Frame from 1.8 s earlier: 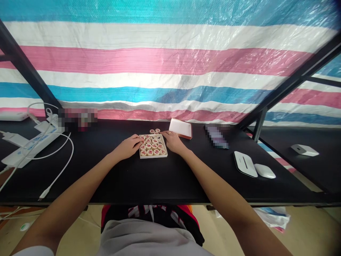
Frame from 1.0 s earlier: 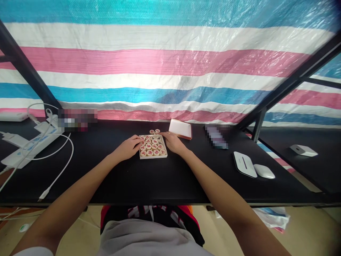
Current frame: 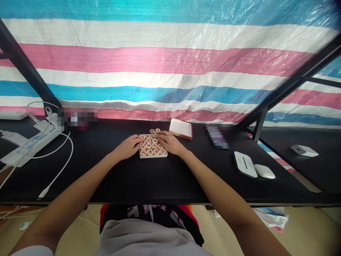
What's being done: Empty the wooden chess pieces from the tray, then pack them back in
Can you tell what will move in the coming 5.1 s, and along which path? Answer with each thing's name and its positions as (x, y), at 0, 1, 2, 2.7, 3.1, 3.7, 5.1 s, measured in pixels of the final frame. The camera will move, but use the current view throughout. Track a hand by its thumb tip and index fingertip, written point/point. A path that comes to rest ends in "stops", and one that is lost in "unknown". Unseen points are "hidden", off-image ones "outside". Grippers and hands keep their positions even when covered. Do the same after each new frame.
round wooden chess piece: (155, 139) (156, 139) (165, 134) (164, 133) (160, 131) stops
right hand: (158, 139)/(153, 137) (156, 142)/(154, 139) (164, 135)/(165, 135) (165, 136)/(163, 135) (168, 137)/(161, 132) (168, 137)/(159, 134) (166, 138)/(158, 135)

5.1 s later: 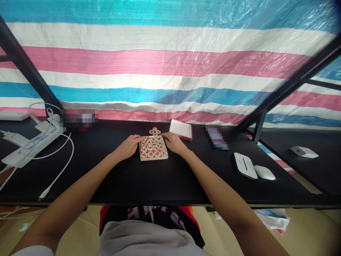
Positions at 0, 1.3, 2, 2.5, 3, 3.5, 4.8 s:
round wooden chess piece: (143, 139) (143, 139) (142, 139) (141, 139) (137, 134) (136, 136) (140, 134)
left hand: (137, 142)/(146, 140) (137, 140)/(146, 137) (142, 140)/(144, 137) (143, 140)/(142, 139) (138, 134)/(136, 134) (136, 137)/(136, 136) (134, 140)/(139, 137)

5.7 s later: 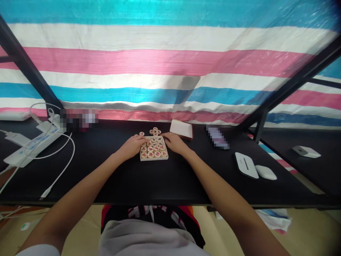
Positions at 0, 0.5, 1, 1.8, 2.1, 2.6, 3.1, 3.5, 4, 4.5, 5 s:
round wooden chess piece: (148, 141) (145, 141) (144, 140) (139, 133) (133, 138) (140, 135) (142, 135) stops
left hand: (141, 143)/(150, 142) (142, 142)/(147, 141) (143, 141)/(146, 140) (139, 135)/(139, 135) (135, 140)/(133, 140) (136, 141)/(141, 138) (136, 141)/(140, 138) (135, 140)/(140, 138) (143, 142)/(144, 141) (147, 149)/(146, 145) (145, 146)/(143, 146)
right hand: (165, 139)/(159, 137) (165, 139)/(159, 138) (164, 140)/(159, 138) (164, 140)/(159, 138) (164, 140)/(159, 138) (164, 140)/(159, 138) (164, 140)/(159, 138) (163, 140)/(158, 135) (160, 139)/(158, 139) (154, 148)/(150, 147) (154, 147)/(150, 147)

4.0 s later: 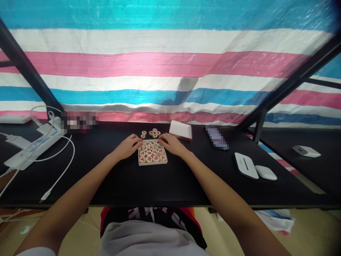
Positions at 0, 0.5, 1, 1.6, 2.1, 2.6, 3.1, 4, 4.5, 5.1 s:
round wooden chess piece: hidden (151, 146) (152, 146) (158, 136) (160, 137) (159, 137) stops
round wooden chess piece: hidden hidden hidden hidden hidden (141, 144) (141, 146) (135, 135) (136, 139) (137, 138)
left hand: (142, 143)/(143, 143) (146, 150)/(146, 147) (145, 148)/(143, 147) (145, 148)/(143, 147) (143, 144)/(143, 144) (140, 143)/(141, 141) (143, 146)/(143, 146) (137, 137)/(135, 136) (136, 141)/(135, 139) (135, 142)/(136, 142)
right hand: (159, 140)/(158, 140) (153, 149)/(149, 149) (153, 148)/(150, 148) (157, 139)/(156, 136) (161, 138)/(162, 139) (163, 139)/(158, 138) (166, 139)/(159, 134) (166, 139)/(159, 135) (160, 138)/(157, 137) (163, 134)/(161, 133)

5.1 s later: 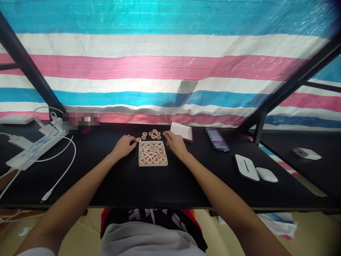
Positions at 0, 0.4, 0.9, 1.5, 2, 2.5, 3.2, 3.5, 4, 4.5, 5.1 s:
round wooden chess piece: hidden hidden hidden (144, 154) (144, 154) (144, 154) (136, 137) (137, 138) (138, 139) (136, 140) (138, 138)
left hand: (136, 143)/(137, 143) (136, 143)/(137, 143) (136, 143)/(139, 140) (145, 158)/(148, 154) (146, 157)/(146, 154) (140, 156)/(148, 155) (138, 139)/(138, 137) (138, 140)/(139, 136) (137, 140)/(142, 140) (138, 143)/(139, 140) (137, 144)/(140, 140)
right hand: (164, 135)/(162, 135) (161, 137)/(161, 138) (163, 137)/(162, 141) (161, 141)/(160, 143) stops

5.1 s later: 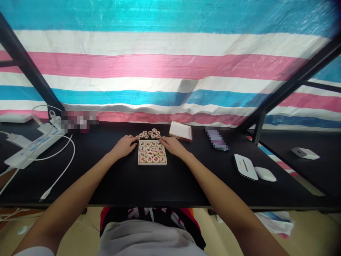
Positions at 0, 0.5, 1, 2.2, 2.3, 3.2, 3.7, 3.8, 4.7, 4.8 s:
round wooden chess piece: hidden hidden (148, 152) (144, 147) (145, 146) (148, 146) (137, 141) (136, 141) stops
left hand: (136, 143)/(139, 139) (138, 143)/(142, 139) (149, 156)/(151, 152) (145, 148)/(145, 147) (145, 148)/(145, 146) (148, 148)/(147, 146) (137, 142)/(136, 142) (137, 143)/(137, 143) (136, 141)/(137, 140) (136, 141)/(136, 140)
right hand: (160, 140)/(159, 143) (159, 140)/(158, 141) (159, 141)/(158, 143) (159, 141)/(158, 142) (159, 140)/(158, 139) (151, 149)/(149, 143) (160, 141)/(159, 141) stops

